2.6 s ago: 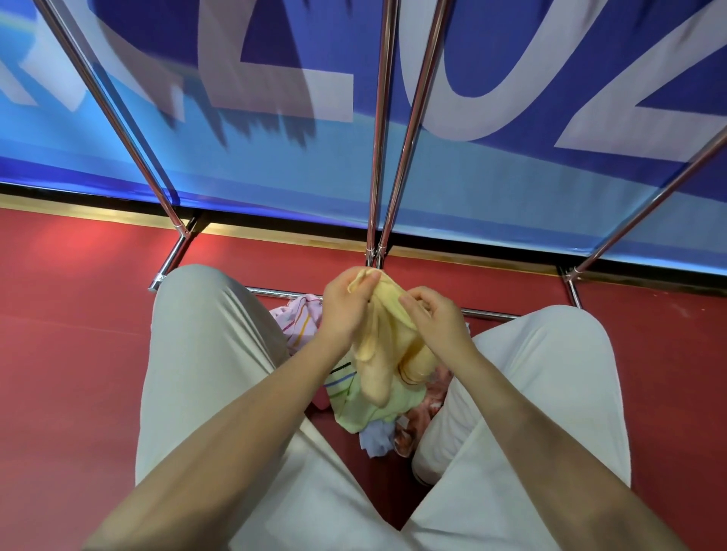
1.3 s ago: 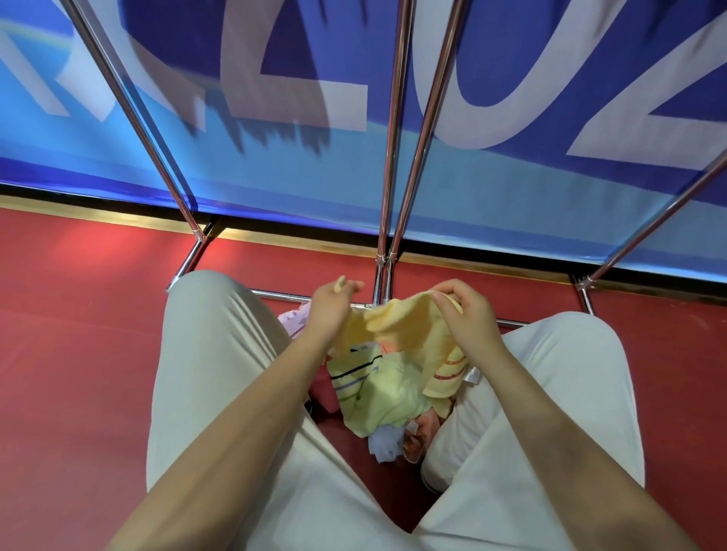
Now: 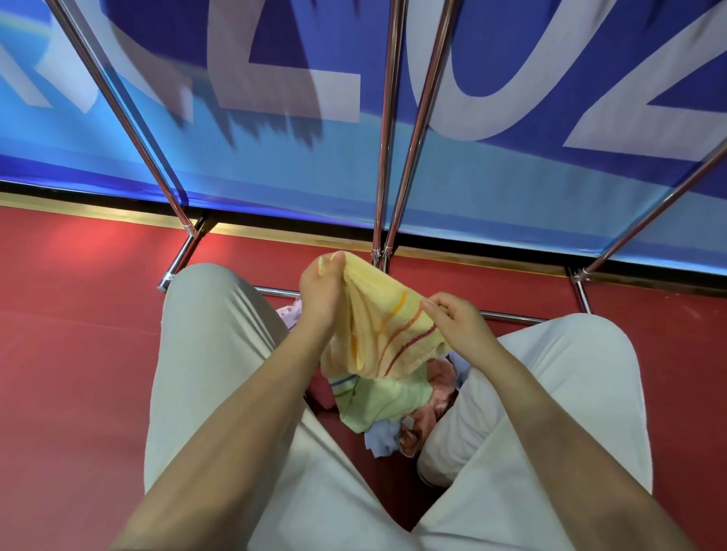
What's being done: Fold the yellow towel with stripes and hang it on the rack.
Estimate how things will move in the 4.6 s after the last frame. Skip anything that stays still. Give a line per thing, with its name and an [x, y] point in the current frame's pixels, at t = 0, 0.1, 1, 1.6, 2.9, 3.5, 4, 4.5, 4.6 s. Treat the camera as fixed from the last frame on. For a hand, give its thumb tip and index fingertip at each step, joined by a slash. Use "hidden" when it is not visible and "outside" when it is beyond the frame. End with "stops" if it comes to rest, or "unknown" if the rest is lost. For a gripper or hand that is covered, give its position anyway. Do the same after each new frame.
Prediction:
yellow striped towel: [375, 319] [370, 320] [378, 317] [379, 337] [391, 344] [391, 343] [397, 350] [396, 346] [392, 344]
left hand: [338, 252]/[347, 259] [327, 252]/[337, 257] [324, 265]/[335, 268] [352, 271]/[354, 282] [383, 282]/[389, 264] [371, 274]/[373, 258] [387, 282]/[392, 262] [392, 282]/[399, 276] [385, 274]/[392, 269]
right hand: [424, 303]/[425, 318] [425, 303]/[425, 315] [435, 286]/[425, 284] [406, 301]/[399, 280] [408, 283]/[400, 287] [404, 284]/[400, 290] [406, 282]/[401, 284] [406, 283]/[398, 288] [401, 284]/[394, 288]

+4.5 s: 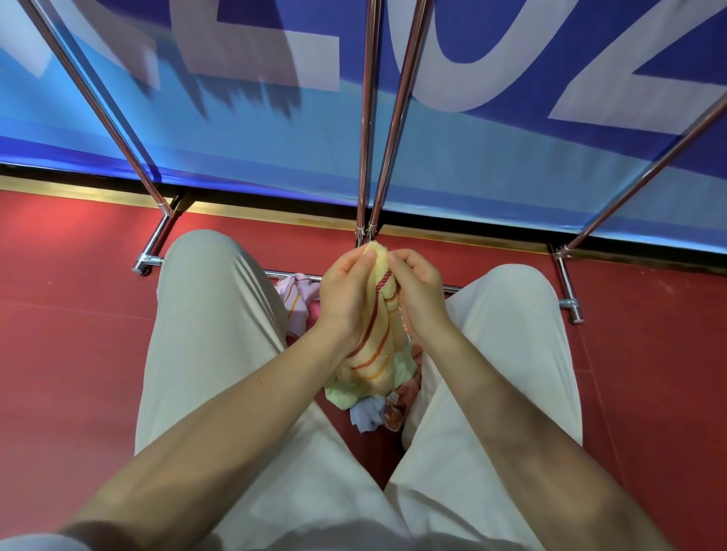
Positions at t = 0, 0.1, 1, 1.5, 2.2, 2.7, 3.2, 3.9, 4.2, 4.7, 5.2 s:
yellow striped towel: [377, 322] [373, 319] [321, 323] [340, 308] [391, 306] [376, 299] [374, 305] [390, 303] [397, 300] [399, 286] [382, 293]
left hand: [373, 256]/[380, 250] [365, 248]/[372, 243] [250, 232]/[257, 226] [283, 227]/[292, 220] [292, 248]/[299, 228] [267, 255]/[273, 242] [283, 249]/[290, 239] [299, 246]/[303, 233] [319, 235]/[326, 226] [297, 229]/[305, 220] [285, 239]/[288, 226]
right hand: [387, 257]/[378, 262] [382, 258]/[375, 262] [378, 328]/[389, 316] [418, 316]/[422, 322] [487, 263]/[486, 255] [463, 258]/[464, 251] [459, 259]/[459, 250] [474, 256]/[474, 249] [470, 254]/[471, 245] [493, 244]/[492, 243] [461, 257]/[463, 260]

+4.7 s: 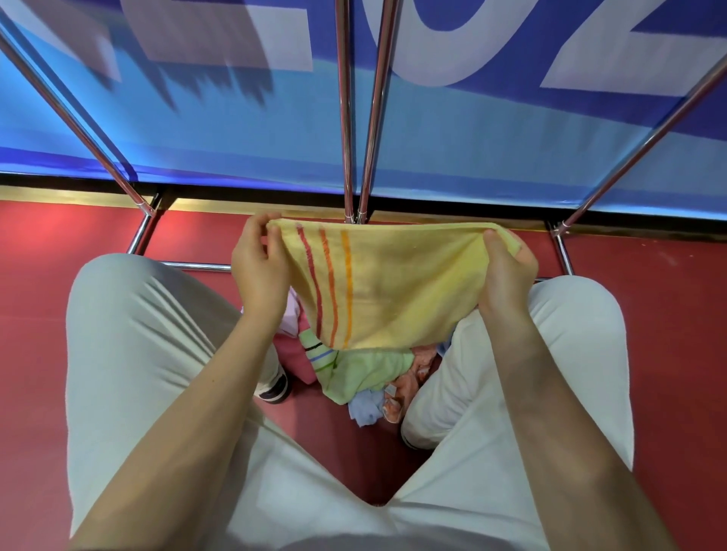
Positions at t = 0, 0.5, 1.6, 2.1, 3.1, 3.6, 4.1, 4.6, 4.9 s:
yellow striped towel: [384, 283] [367, 290] [358, 282] [376, 282] [370, 295] [369, 300] [332, 285] [355, 313] [335, 303]
left hand: [270, 228]/[279, 217] [259, 239]/[263, 225] [337, 232]/[338, 215] [354, 226]/[358, 209] [363, 233]/[370, 209] [364, 233]/[371, 217] [310, 220]/[317, 190] [325, 264]/[343, 239] [304, 252]/[301, 220]
right hand: [483, 232]/[483, 229] [449, 247]/[452, 249] [376, 239]/[362, 226] [388, 235]/[380, 234] [381, 240]/[381, 230] [385, 238]/[382, 237] [373, 267]/[373, 263] [385, 277]/[388, 268] [379, 281]/[388, 283]

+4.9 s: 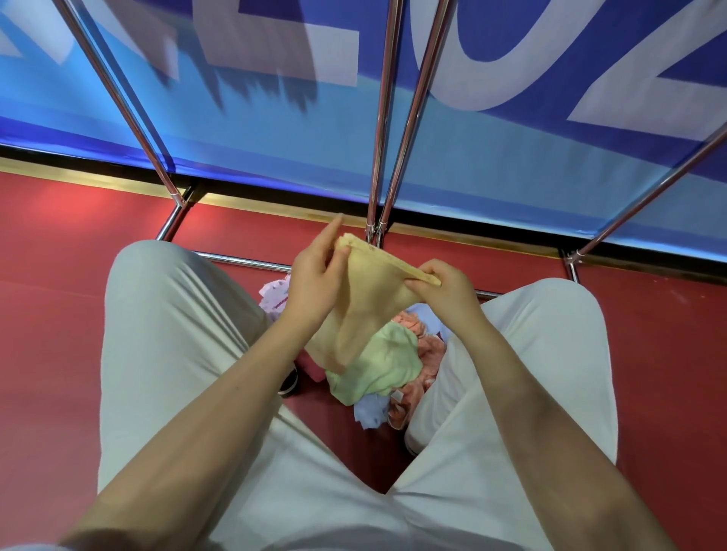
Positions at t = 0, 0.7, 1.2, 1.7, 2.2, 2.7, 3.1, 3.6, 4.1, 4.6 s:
yellow striped towel: [363, 298] [379, 299] [388, 284] [383, 283] [393, 310] [363, 293] [363, 276] [364, 276] [372, 181] outside
left hand: [343, 246]/[342, 217] [333, 239]/[339, 228] [376, 247]/[383, 234] [376, 231]/[383, 219] [405, 262]/[397, 251] [347, 241]/[360, 244] [345, 217]/[355, 224] [304, 208]/[313, 213] [265, 127]/[272, 133] outside
right hand: [406, 282]/[414, 284] [419, 248]/[427, 264] [400, 241]/[398, 253] [390, 243]/[416, 216] [407, 259]/[404, 258] [355, 310]/[356, 301] [350, 313]/[350, 309] [406, 281]/[395, 293] [393, 164]/[395, 174] outside

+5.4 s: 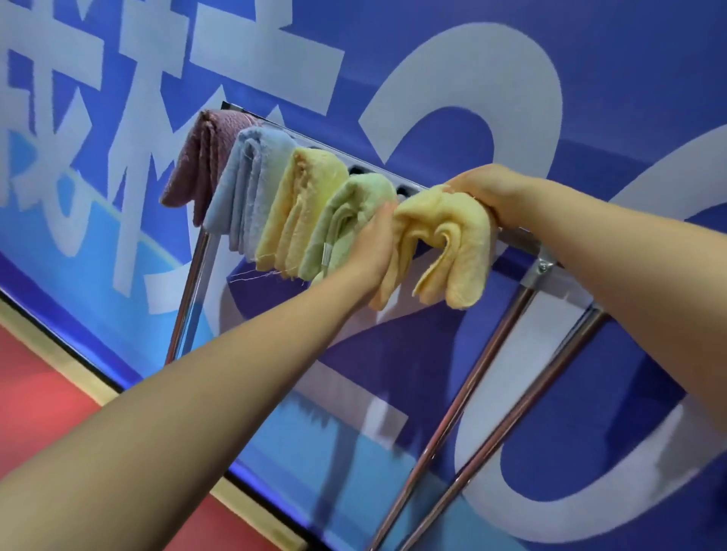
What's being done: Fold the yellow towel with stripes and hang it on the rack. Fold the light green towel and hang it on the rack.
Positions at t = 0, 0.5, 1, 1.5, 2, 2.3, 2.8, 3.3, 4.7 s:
yellow striped towel: [436, 239] [411, 261] [420, 271] [419, 273] [405, 354] hidden hidden hidden hidden
left hand: [395, 200]/[420, 222] [396, 201]/[419, 211] [382, 226]/[402, 228] [388, 247]/[399, 248] outside outside outside outside outside
right hand: [438, 188]/[440, 194] [427, 190]/[438, 223] [425, 189]/[438, 219] [492, 255]/[465, 242] outside outside outside outside outside

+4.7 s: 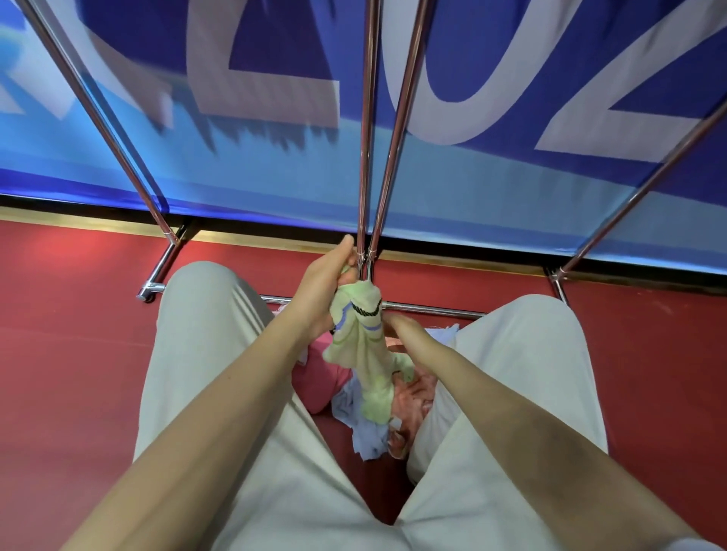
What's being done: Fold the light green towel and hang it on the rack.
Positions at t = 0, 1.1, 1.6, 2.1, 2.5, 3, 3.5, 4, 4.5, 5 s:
light green striped towel: [366, 347] [392, 350] [373, 341] [358, 333] [345, 328] [368, 331] [385, 331] [382, 354] [345, 332] [343, 313]
left hand: [352, 240]/[351, 266] [380, 289]/[394, 287] [354, 274]/[358, 285] [294, 246]/[303, 262] [240, 253]/[250, 251] [310, 262]/[313, 272] [389, 284]/[379, 287] [388, 312]/[385, 316] [271, 260]/[277, 263] [264, 271]/[272, 274]
right hand: [375, 313]/[369, 321] [397, 286]/[394, 287] [381, 299]/[380, 305] [384, 331]/[406, 349] [398, 317]/[392, 323] [387, 294]/[385, 302] [397, 280]/[390, 281] [400, 306]/[395, 310] [395, 330]/[397, 344] [426, 291]/[420, 308]

